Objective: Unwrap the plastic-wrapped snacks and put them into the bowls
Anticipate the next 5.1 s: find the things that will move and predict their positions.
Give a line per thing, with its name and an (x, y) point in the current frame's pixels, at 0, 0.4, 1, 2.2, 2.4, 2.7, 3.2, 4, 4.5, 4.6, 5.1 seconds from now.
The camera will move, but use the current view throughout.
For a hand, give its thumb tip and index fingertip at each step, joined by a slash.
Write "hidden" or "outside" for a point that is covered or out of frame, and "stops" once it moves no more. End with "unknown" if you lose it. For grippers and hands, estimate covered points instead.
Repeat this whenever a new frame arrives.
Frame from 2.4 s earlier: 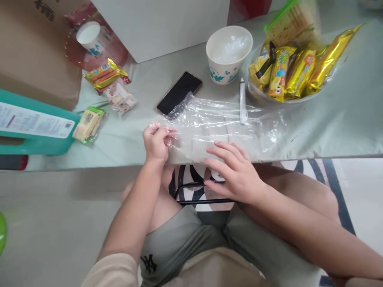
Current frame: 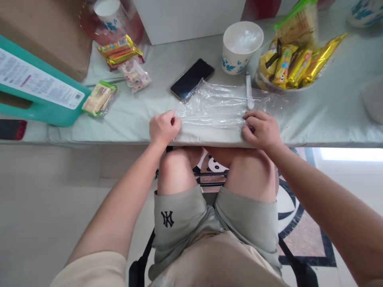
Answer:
clear plastic wrap sheet: (221, 105) (212, 118) (219, 131) (231, 124) (227, 123) (229, 158) (224, 154) (210, 163) (221, 187) (216, 186) (218, 174)
left hand: (175, 119)/(171, 124) (172, 138)/(168, 129) (185, 131)/(183, 117) (183, 121)/(178, 130) (183, 121)/(177, 130) (173, 116)/(175, 121) (230, 174)/(229, 151) (202, 175)/(202, 178) (206, 190)/(214, 191) (205, 179)/(211, 180) (214, 167)/(213, 161)
right hand: (243, 127)/(246, 130) (253, 141)/(252, 143) (259, 155)/(252, 155) (237, 156)/(230, 154) (226, 145)/(221, 131) (238, 158)/(234, 159) (231, 158)/(236, 161) (229, 182)/(224, 181) (230, 188)/(239, 166) (231, 176)/(233, 173) (219, 171)/(221, 174)

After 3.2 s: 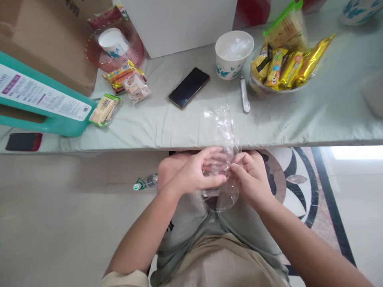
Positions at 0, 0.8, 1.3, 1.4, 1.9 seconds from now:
clear plastic wrap sheet: (220, 158) (207, 167) (216, 191) (212, 190) (215, 178)
left hand: (226, 178)/(225, 155) (200, 179)/(201, 182) (201, 194)/(209, 195) (200, 183)/(206, 184) (211, 171)/(211, 165)
right hand: (227, 162)/(233, 165) (226, 186)/(220, 185) (226, 192)/(233, 170) (227, 180)/(228, 177) (216, 175)/(219, 177)

